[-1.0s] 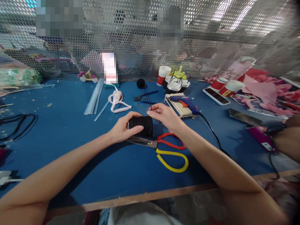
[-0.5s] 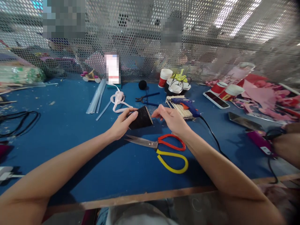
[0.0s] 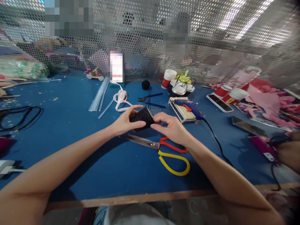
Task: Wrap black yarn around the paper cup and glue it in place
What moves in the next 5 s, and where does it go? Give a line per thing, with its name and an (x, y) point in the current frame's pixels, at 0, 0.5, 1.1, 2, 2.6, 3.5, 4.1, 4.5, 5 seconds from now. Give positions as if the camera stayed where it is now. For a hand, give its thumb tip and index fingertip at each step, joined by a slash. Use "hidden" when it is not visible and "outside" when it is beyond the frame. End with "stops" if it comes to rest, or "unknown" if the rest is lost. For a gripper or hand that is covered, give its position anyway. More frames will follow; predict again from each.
paper cup wrapped in black yarn: (142, 119) (144, 122) (145, 121) (145, 121) (144, 123) (133, 108) (125, 104) (133, 106) (139, 108)
scissors with red and yellow handles: (163, 149) (163, 149) (163, 149) (163, 149) (163, 149) (163, 148) (169, 144) (188, 133) (174, 127)
left hand: (146, 124)/(144, 108) (148, 134)/(148, 110) (149, 133)/(146, 110) (149, 130)/(145, 111) (148, 124)/(146, 112) (136, 109)/(137, 98) (127, 108)/(130, 96) (136, 120)/(130, 92) (138, 123)/(137, 93)
right hand: (152, 125)/(153, 126) (154, 120)/(153, 126) (155, 116)/(155, 122) (154, 118)/(156, 124) (155, 119)/(158, 127) (171, 147)/(161, 140) (177, 153)/(167, 135) (198, 138)/(172, 129) (168, 136)/(160, 128)

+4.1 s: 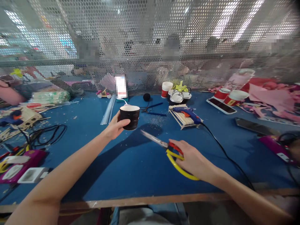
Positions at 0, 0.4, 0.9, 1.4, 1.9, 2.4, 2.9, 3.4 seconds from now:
paper cup wrapped in black yarn: (129, 117) (135, 118) (140, 119) (142, 126) (142, 127) (134, 123) (143, 134) (144, 135)
scissors with red and yellow handles: (171, 149) (179, 135) (170, 132) (167, 133) (169, 134) (164, 149) stops
left hand: (131, 120)/(133, 110) (138, 129)/(132, 107) (140, 131)/(137, 108) (143, 136)/(140, 116) (143, 137)/(140, 118) (127, 117)/(142, 117) (140, 123)/(154, 133) (142, 124)/(155, 134)
right hand: (180, 157)/(169, 141) (185, 139)/(169, 134) (165, 140)/(159, 134) (160, 142)/(158, 133) (162, 136)/(162, 136) (168, 152)/(163, 144) (156, 130)/(156, 133) (157, 130)/(157, 134)

